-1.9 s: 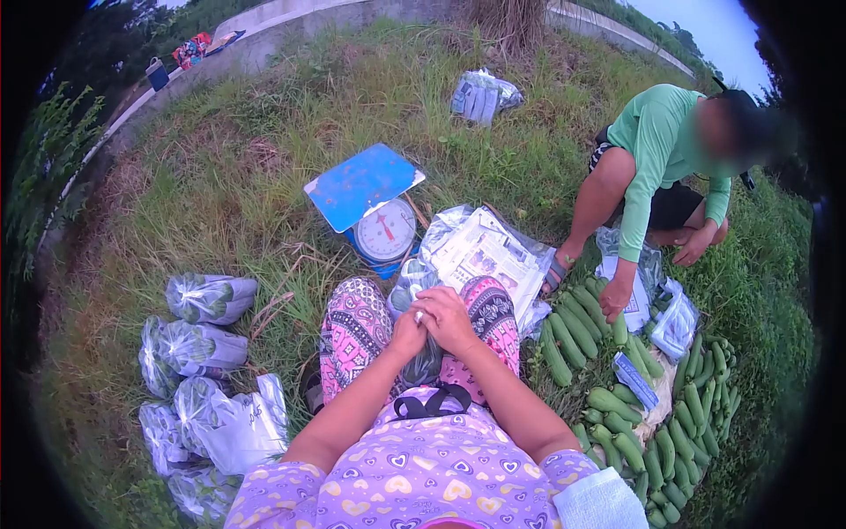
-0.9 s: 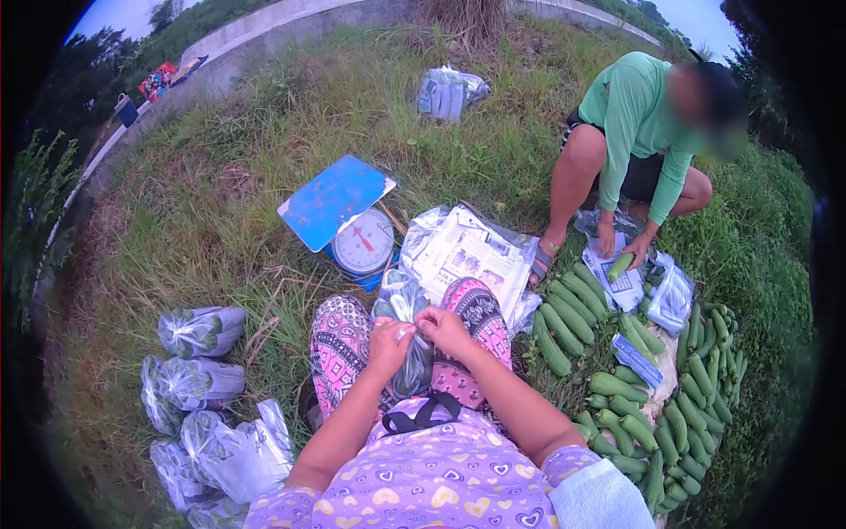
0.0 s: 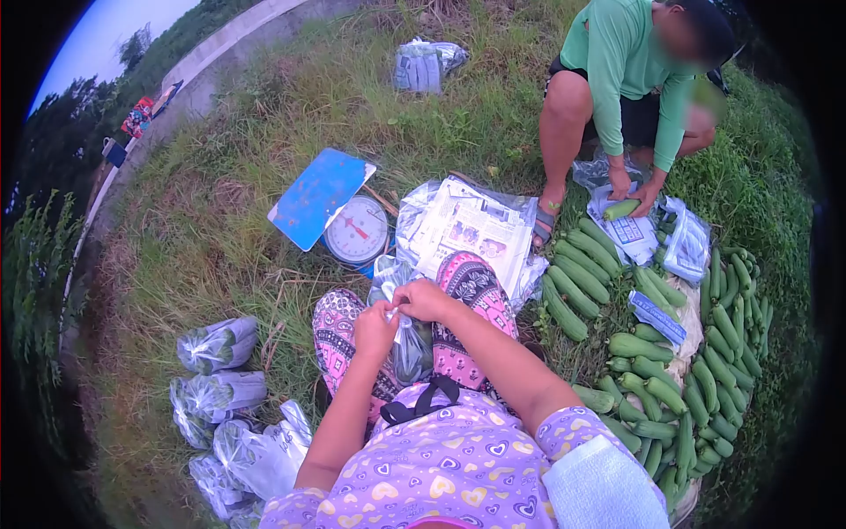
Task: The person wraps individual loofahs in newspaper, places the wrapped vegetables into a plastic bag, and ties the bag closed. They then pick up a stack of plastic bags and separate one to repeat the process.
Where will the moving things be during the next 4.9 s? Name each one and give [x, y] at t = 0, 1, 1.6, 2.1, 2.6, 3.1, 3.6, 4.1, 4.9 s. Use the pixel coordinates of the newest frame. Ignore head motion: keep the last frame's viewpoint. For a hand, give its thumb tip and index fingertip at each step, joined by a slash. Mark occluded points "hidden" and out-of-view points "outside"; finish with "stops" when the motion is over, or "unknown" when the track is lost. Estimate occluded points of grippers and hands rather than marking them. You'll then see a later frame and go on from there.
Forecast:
clear bag of newspaper-wrapped loofahs: [403, 321] [392, 332] [383, 342] [387, 345] [384, 324] [377, 336] [372, 344] [388, 327] [378, 335]
left hand: [397, 315]/[389, 311] [395, 309]/[394, 298] [398, 317]/[399, 313] [409, 333]/[406, 334] [413, 315]/[399, 302] [366, 315]/[344, 311] [350, 336]/[331, 338] [378, 318]/[365, 321] [364, 335]/[356, 336]
right hand: [401, 309]/[398, 304] [405, 304]/[398, 304] [402, 304]/[399, 299] [405, 297]/[401, 297] [416, 263]/[413, 255] [365, 281]/[372, 276] [432, 298]/[439, 302] [432, 318]/[439, 332] [420, 316]/[427, 331]

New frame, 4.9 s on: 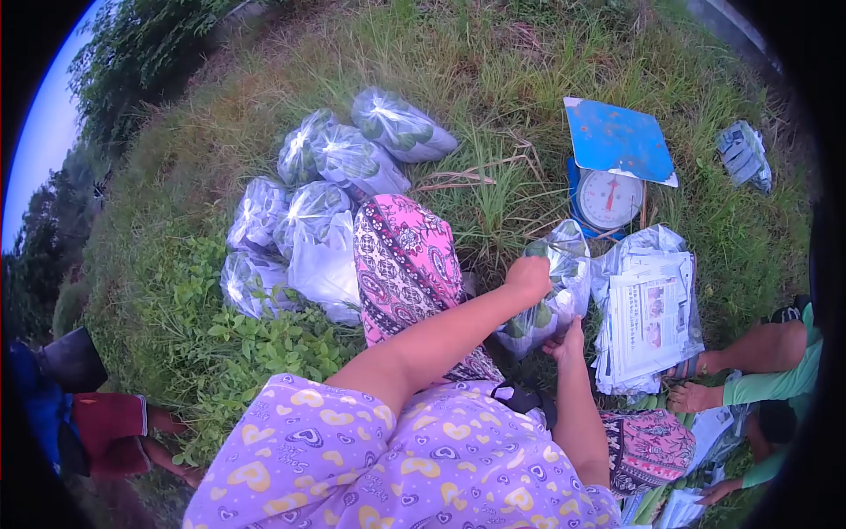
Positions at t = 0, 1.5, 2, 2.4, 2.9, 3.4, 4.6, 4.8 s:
clear bag of newspaper-wrapped loofahs: [547, 291] [426, 92] [394, 106] [420, 95] [458, 106] [432, 88] stops
bunch of empty plastic bags: [325, 271] [325, 271] [325, 271] [325, 271] [325, 271] [325, 271] [358, 248] [344, 188]
left hand: [546, 281]/[538, 272] [424, 50]/[420, 53] [407, 72]/[404, 78] [440, 91]/[435, 74] [549, 178]/[569, 164] [447, 171]/[462, 145] [357, 229]/[357, 236] [311, 142]/[323, 142]
right hand: [578, 314]/[561, 324] [581, 282]/[583, 276] [599, 275]/[606, 267] [697, 383]/[714, 363] [675, 509]/[684, 496] [693, 504]/[699, 487] [683, 404]/[693, 375] [686, 386]/[695, 354]

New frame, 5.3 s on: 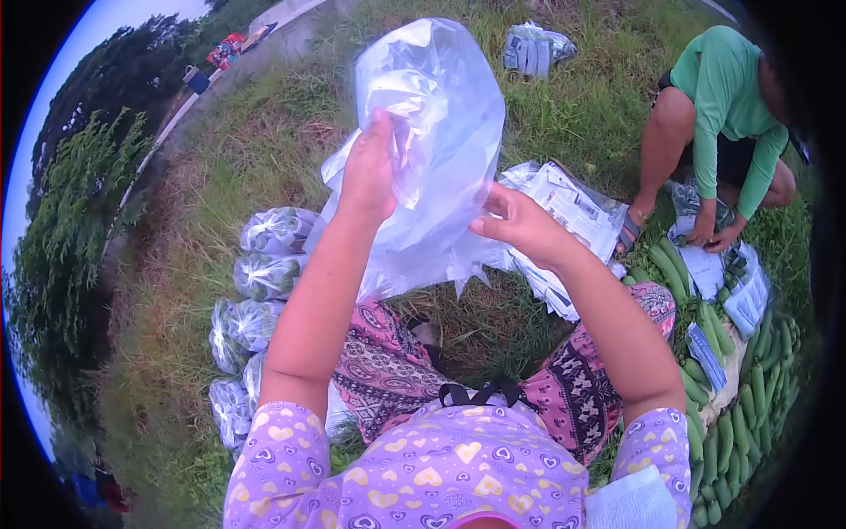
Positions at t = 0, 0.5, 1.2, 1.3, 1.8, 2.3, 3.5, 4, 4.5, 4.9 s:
bunch of empty plastic bags: [423, 159] [473, 213] [495, 221] [490, 224] [490, 255] [437, 241] [256, 381] stops
single clear plastic bag: hidden hidden hidden hidden hidden [515, 240] [510, 230] [526, 244] [552, 242] [550, 240]
left hand: [378, 112]/[414, 110] [432, 142]/[452, 153] [458, 178]/[466, 196] [456, 175]/[462, 194] [517, 230]/[508, 214] [442, 200]/[457, 204] [382, 246]/[372, 173] [526, 209]/[532, 211] [509, 214]/[514, 220] [512, 210]/[504, 217]
right hand: [470, 222]/[461, 188] [541, 189]/[536, 188] [552, 173]/[554, 182] [551, 182]/[552, 195] [504, 206]/[497, 209] [534, 178]/[516, 190] [540, 235]/[531, 238] [597, 191]/[592, 202] [596, 180]/[591, 189] [596, 167]/[602, 157]

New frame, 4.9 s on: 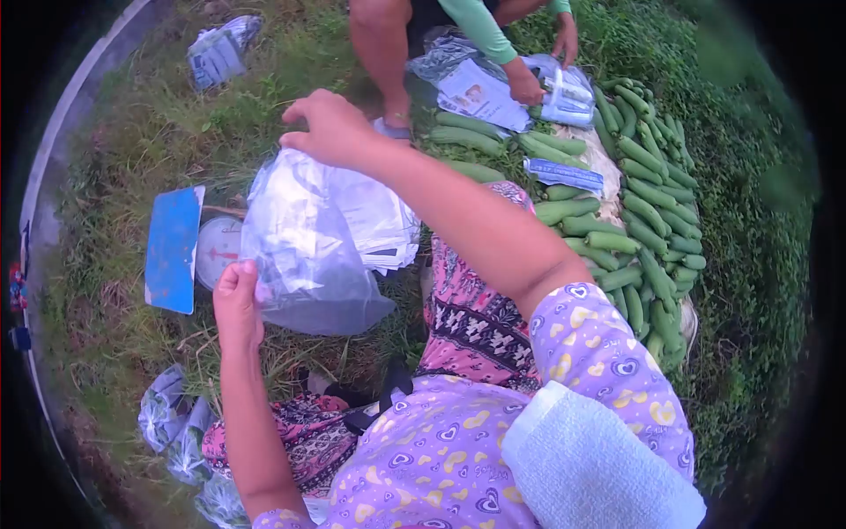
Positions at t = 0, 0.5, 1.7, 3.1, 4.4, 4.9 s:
single clear plastic bag: [304, 251] [312, 254] [233, 269] [203, 299] [260, 267] [239, 286]
left hand: [250, 260]/[250, 272] [226, 262]/[241, 248] [166, 316]/[167, 305] [128, 368]/[127, 336] [221, 352]/[232, 350] [204, 353]/[200, 354]
right hand: [289, 139]/[291, 121] [257, 272]/[256, 259] [279, 262]/[290, 242] [300, 217]/[302, 210] [305, 97]/[303, 106] [276, 154]/[279, 146]

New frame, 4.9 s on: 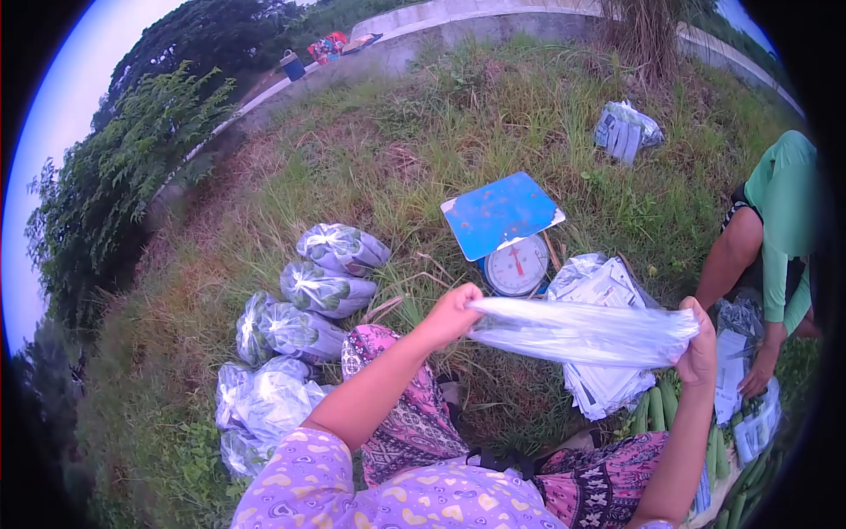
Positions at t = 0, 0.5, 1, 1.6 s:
single clear plastic bag: [582, 332] [577, 325] [560, 312] [552, 309]
left hand: [485, 309]/[480, 305] [477, 288]/[484, 290] [471, 264]/[475, 255] [464, 292]/[476, 281]
right hand: [684, 318]/[685, 314] [669, 331]/[666, 324] [643, 341]/[638, 336] [627, 334]/[616, 319]

